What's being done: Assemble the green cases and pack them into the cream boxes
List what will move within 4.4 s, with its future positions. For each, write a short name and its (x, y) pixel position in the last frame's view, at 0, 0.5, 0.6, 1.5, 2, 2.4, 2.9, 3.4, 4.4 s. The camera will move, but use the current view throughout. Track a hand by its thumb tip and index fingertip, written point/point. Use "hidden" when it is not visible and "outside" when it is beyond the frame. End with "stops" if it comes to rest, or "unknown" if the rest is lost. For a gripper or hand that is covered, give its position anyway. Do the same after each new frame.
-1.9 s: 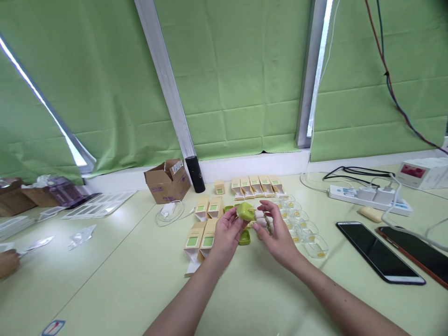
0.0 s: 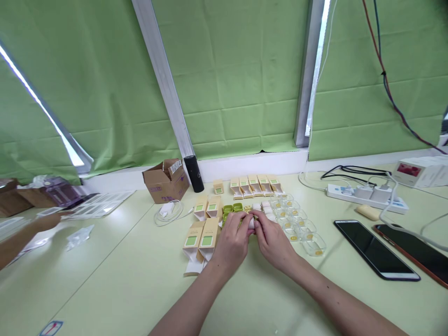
green case shell: (252, 216) (252, 217) (253, 217) (253, 219) (260, 207) (279, 193) (282, 198) (281, 199) (270, 208)
pale pink roller insert: (251, 223) (252, 223) (252, 224) (246, 219) (225, 204) (238, 210) hidden hidden (278, 236)
left hand: (248, 228)/(256, 214) (248, 228)/(255, 216) (248, 228)/(254, 215) (244, 224)/(246, 214) (223, 207)/(224, 201) (238, 213)/(236, 203) (282, 240)/(281, 239) (280, 236)/(279, 240) (263, 221)/(264, 219)
right hand: (256, 222)/(248, 215) (258, 225)/(245, 216) (257, 223)/(245, 216) (254, 225)/(250, 213) (262, 209)/(263, 200) (279, 197)/(279, 190) (283, 200)/(282, 194) (281, 202)/(280, 194) (273, 213)/(270, 199)

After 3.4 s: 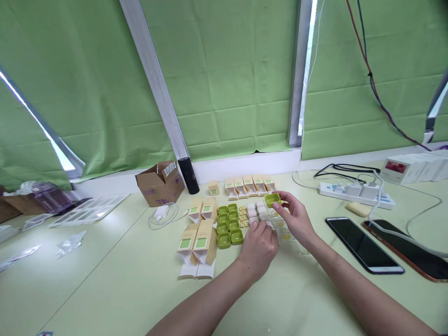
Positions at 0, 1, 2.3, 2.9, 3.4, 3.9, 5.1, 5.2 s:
green case shell: (273, 200) (262, 209) (246, 220) stops
left hand: (273, 236)/(273, 240) (256, 222)/(257, 219) (242, 224)/(241, 229) (238, 224)/(238, 215) (242, 226)/(242, 217) (239, 223)/(241, 223) (245, 227)/(240, 211) (246, 228)/(242, 211)
right hand: (273, 202)/(273, 195) (264, 214)/(263, 200) (245, 232)/(246, 214) (248, 231)/(250, 215) (247, 228)/(247, 212) (247, 229)/(247, 213) (250, 226)/(249, 208) (252, 227)/(250, 210)

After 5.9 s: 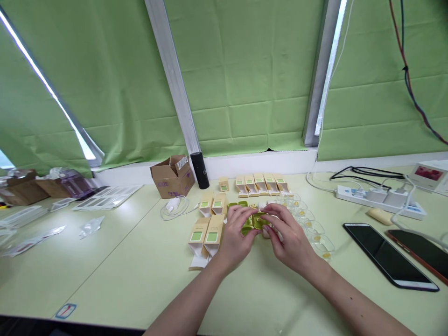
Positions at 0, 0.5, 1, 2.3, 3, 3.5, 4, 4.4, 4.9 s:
green case shell: (258, 221) (261, 226) (261, 224) (259, 220) (243, 207) (243, 207) (241, 206) (244, 207) (252, 211)
small yellow clip: hidden hidden hidden (264, 222) hidden hidden (268, 207) hidden hidden
left hand: (258, 228)/(259, 211) (261, 230)/(265, 217) (260, 228)/(263, 216) (255, 224)/(257, 211) (243, 214)/(239, 201) (244, 213)/(239, 200) (241, 212)/(235, 199) (245, 214)/(239, 202) (241, 204)/(256, 217)
right hand: (269, 227)/(258, 219) (272, 222)/(265, 225) (270, 221)/(266, 229) (269, 223)/(267, 231) (264, 230)/(259, 232) (261, 229)/(258, 231) (272, 208)/(269, 213) (266, 212)/(262, 209) (258, 224)/(255, 207)

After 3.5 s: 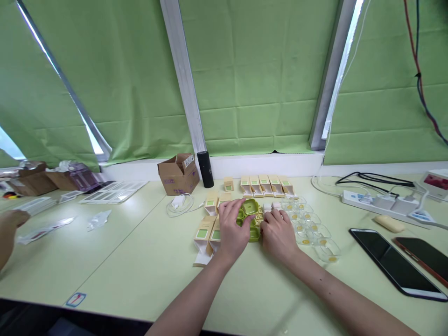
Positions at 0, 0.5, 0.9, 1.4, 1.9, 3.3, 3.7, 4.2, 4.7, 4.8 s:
green case shell: (251, 206) (248, 205) (251, 207) (259, 211) (263, 213) (260, 248) (257, 247) stops
small yellow clip: hidden (275, 207) hidden hidden hidden hidden (262, 229) stops
left hand: (251, 213)/(247, 200) (248, 211)/(242, 198) (252, 213)/(247, 201) (249, 204)/(262, 217) (254, 210)/(260, 224) (256, 257)/(260, 242) (253, 258)/(256, 243) (251, 255)/(252, 246) (252, 254)/(253, 242) (251, 249)/(250, 238)
right hand: (266, 229)/(263, 232) (279, 209)/(275, 213) (273, 213)/(269, 210) (265, 224)/(262, 207) (264, 221)/(264, 208) (280, 205)/(268, 209) (266, 229)/(261, 229) (268, 233)/(262, 242) (268, 230)/(263, 239) (268, 229)/(262, 236)

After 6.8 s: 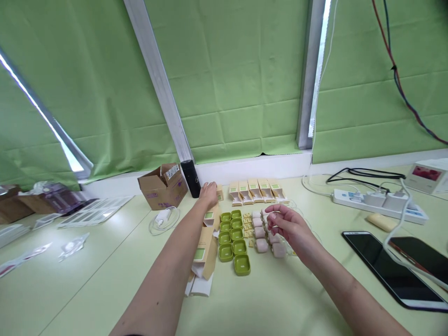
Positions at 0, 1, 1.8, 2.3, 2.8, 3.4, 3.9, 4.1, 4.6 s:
cream box with green label: hidden (249, 225) (242, 220) (245, 227) (248, 230) (254, 231) (245, 226) (242, 225) (247, 227)
right hand: (268, 213)/(267, 214) (258, 225)/(259, 217) (264, 215)/(261, 212) (267, 236)/(266, 227) (270, 242)/(267, 232) (271, 238)/(269, 231) (267, 253)/(265, 246) (258, 260)/(244, 248) (269, 239)/(259, 223)

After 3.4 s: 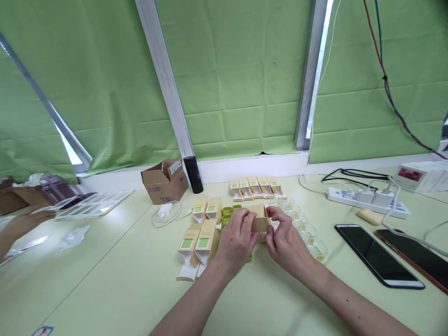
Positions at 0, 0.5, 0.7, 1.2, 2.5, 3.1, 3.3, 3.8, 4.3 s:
cream box with green label: (257, 218) (249, 215) (248, 213) (252, 215) (250, 217) (253, 220) (251, 219) (251, 215) (251, 214)
green case shell: hidden hidden hidden hidden (255, 217) (263, 218) (262, 217) (274, 230) (272, 230)
left hand: (251, 229)/(255, 215) (248, 225)/(245, 207) (246, 224)/(247, 209) (250, 225)/(251, 208) (249, 230)/(249, 204) (250, 231)/(259, 209) (247, 228)/(253, 206) (243, 224)/(254, 206) (245, 225)/(259, 208)
right hand: (272, 227)/(270, 220) (269, 238)/(268, 229) (261, 245)/(249, 233) (271, 226)/(262, 212) (269, 224)/(264, 218) (266, 219)/(268, 226) (270, 215)/(272, 221) (272, 215)/(276, 222) (266, 217)/(271, 224)

